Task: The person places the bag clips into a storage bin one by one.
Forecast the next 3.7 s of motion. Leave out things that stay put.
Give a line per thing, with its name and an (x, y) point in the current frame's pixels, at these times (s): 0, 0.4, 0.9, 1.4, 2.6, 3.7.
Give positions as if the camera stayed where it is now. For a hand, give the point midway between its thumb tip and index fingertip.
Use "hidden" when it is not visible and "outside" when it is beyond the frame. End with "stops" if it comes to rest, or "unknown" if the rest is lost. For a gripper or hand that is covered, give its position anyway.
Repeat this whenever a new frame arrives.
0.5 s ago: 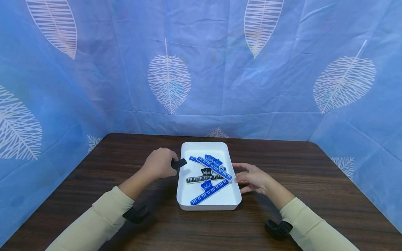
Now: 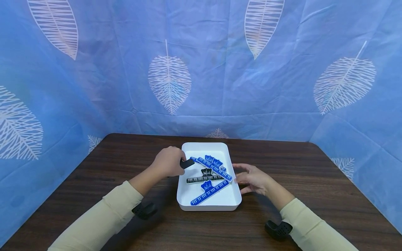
black bag clip: (183, 166) (189, 163) (191, 164) (194, 168) (193, 172) (193, 174)
left hand: (188, 167) (194, 165) (198, 164) (202, 168) (202, 166) unknown

